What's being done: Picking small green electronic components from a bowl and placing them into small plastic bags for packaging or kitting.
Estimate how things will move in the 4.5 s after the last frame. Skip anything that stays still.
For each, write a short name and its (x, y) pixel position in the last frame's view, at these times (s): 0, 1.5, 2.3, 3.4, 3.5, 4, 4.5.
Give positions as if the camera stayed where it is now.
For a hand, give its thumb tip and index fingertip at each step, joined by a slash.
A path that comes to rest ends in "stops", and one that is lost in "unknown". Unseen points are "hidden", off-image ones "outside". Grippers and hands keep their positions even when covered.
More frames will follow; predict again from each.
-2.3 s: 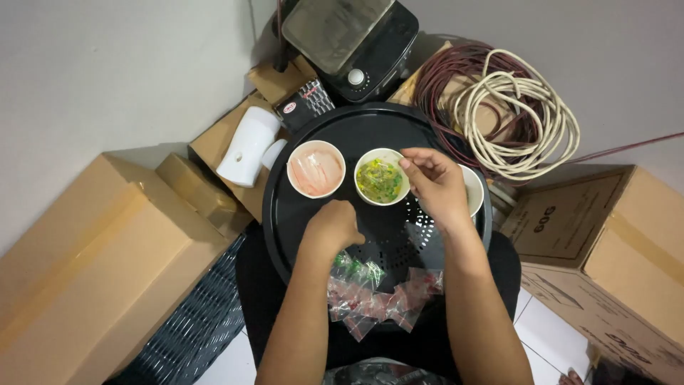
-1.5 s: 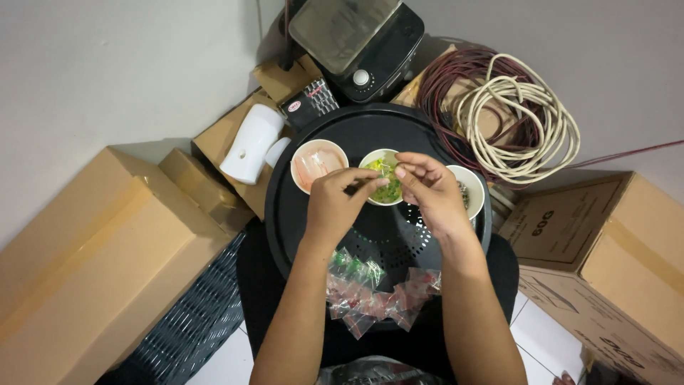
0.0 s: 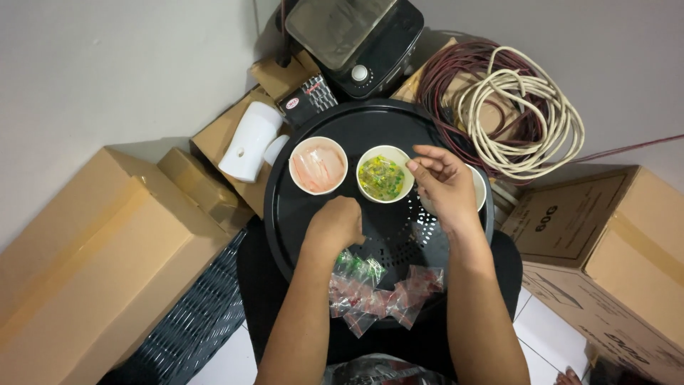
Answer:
left hand: (361, 241)/(353, 238) (376, 223)/(375, 221) (388, 191)/(383, 179) (383, 238)/(371, 237) (381, 234)/(367, 241) (382, 249)/(379, 246) (385, 227)/(376, 225)
right hand: (409, 163)/(416, 148) (380, 178)/(374, 164) (397, 170)/(398, 157) (400, 161)/(396, 163) (400, 162)/(396, 161) (406, 153)/(408, 147) (394, 175)/(393, 174)

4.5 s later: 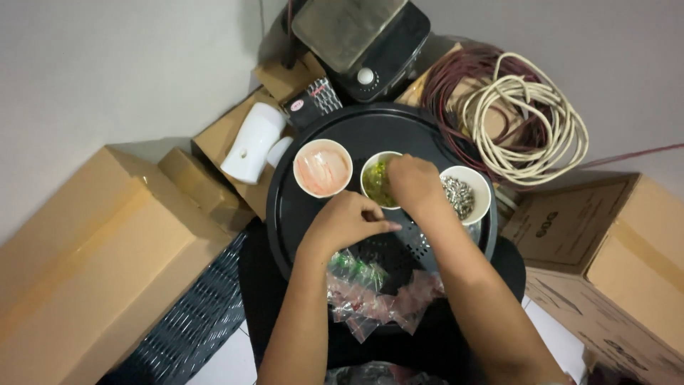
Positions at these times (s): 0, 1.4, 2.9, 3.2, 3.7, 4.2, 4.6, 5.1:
left hand: (393, 231)/(383, 229) (381, 191)/(381, 184) (380, 187)/(378, 184) (386, 192)/(383, 185) (392, 188)/(392, 183) (388, 184)/(388, 182) (376, 210)/(372, 208) (388, 252)/(377, 248)

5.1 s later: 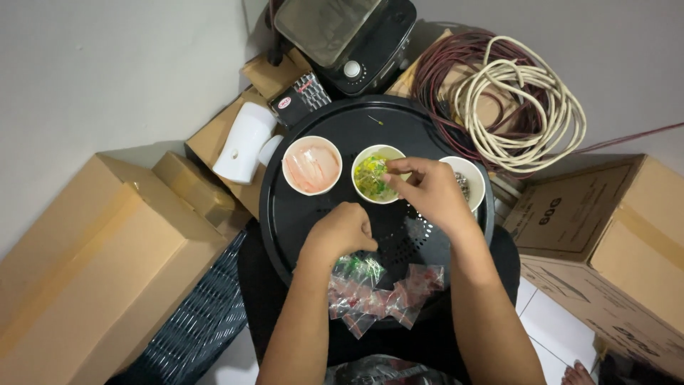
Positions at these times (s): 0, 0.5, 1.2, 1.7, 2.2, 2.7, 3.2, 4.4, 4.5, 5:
left hand: (378, 248)/(368, 243) (388, 236)/(379, 232) (369, 191)/(361, 164) (365, 176)/(360, 155) (362, 166)/(359, 159) (354, 166)/(358, 164) (358, 188)/(349, 170) (297, 177)/(287, 171) (304, 176)/(287, 169) (308, 170)/(302, 160)
right hand: (390, 179)/(388, 166) (392, 180)/(387, 166) (389, 172)/(386, 163) (383, 119)/(381, 115) (378, 126)/(379, 131) (382, 144)/(384, 143) (385, 186)/(383, 182) (383, 199)/(380, 191) stops

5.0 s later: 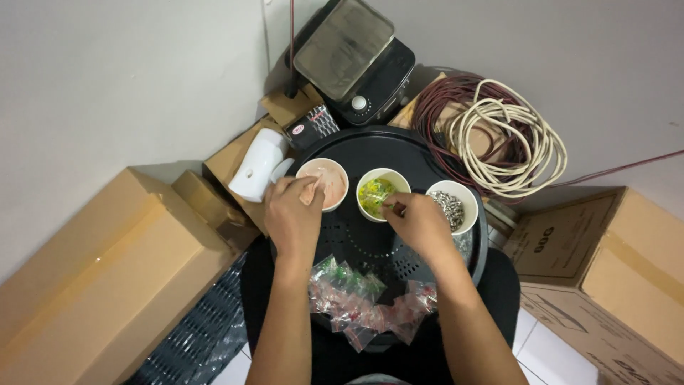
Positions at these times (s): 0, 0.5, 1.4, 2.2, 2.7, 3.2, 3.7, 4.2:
small clear zip bag: (318, 184) (362, 194) (374, 188) (375, 191) (370, 195) (371, 198) (356, 199) (328, 194)
left hand: (317, 188)/(313, 179) (367, 202)/(359, 178) (381, 197)/(367, 164) (388, 208)/(375, 179) (377, 196)/(368, 187) (383, 217)/(374, 190) (370, 206)/(361, 183) (352, 197)/(342, 178)
right hand: (387, 217)/(386, 210) (374, 193)/(369, 182) (383, 179)/(381, 172) (386, 184)/(383, 173) (379, 193)/(380, 186) (381, 197)/(382, 190) (376, 191)/(373, 186) (347, 230)/(355, 234)

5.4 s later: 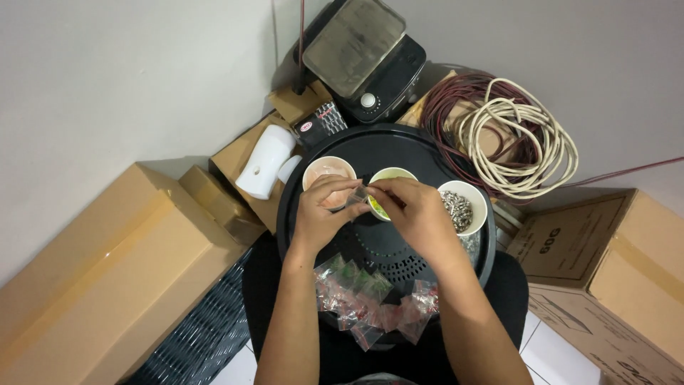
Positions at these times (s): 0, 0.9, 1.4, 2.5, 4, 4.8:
small clear zip bag: (352, 196) (342, 192) (348, 193) (348, 196) (337, 196) (341, 195)
left hand: (373, 205)/(361, 180) (363, 202)/(349, 178) (370, 203)/(357, 177) (369, 204)/(359, 181) (337, 184)/(339, 161) (361, 207)/(346, 176)
right hand: (372, 190)/(367, 187) (363, 235)/(364, 235) (409, 183)/(406, 174) (363, 241)/(363, 240) (370, 247)/(370, 244) (389, 174)/(386, 170)

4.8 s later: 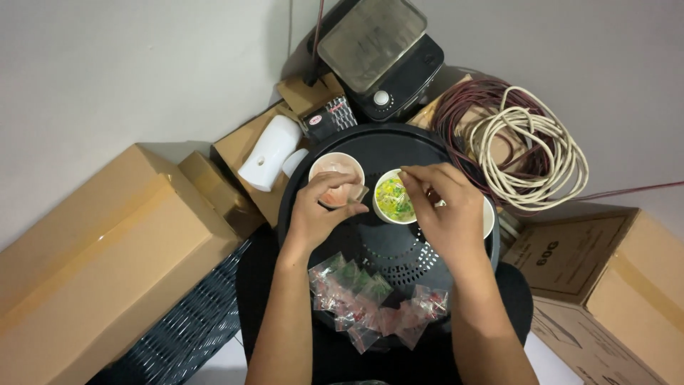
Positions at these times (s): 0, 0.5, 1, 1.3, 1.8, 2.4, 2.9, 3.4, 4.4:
small clear zip bag: (349, 194) (351, 195) (344, 193) (348, 191) (371, 197) (375, 193) (364, 194) (362, 190) (364, 188)
left hand: (369, 208)/(356, 175) (372, 210)/(361, 176) (364, 198)/(357, 175) (366, 199)/(360, 175) (384, 213)/(377, 181) (385, 208)/(380, 177) (377, 201)/(370, 172) (367, 188)/(368, 162) (376, 219)/(363, 163)
right hand: (403, 176)/(401, 173) (374, 193)/(368, 187) (371, 253)/(371, 247) (368, 246)/(365, 243) (391, 193)/(389, 186) (395, 192)/(390, 181) (388, 214)/(382, 209) (373, 248)/(376, 251) (395, 204)/(396, 199)

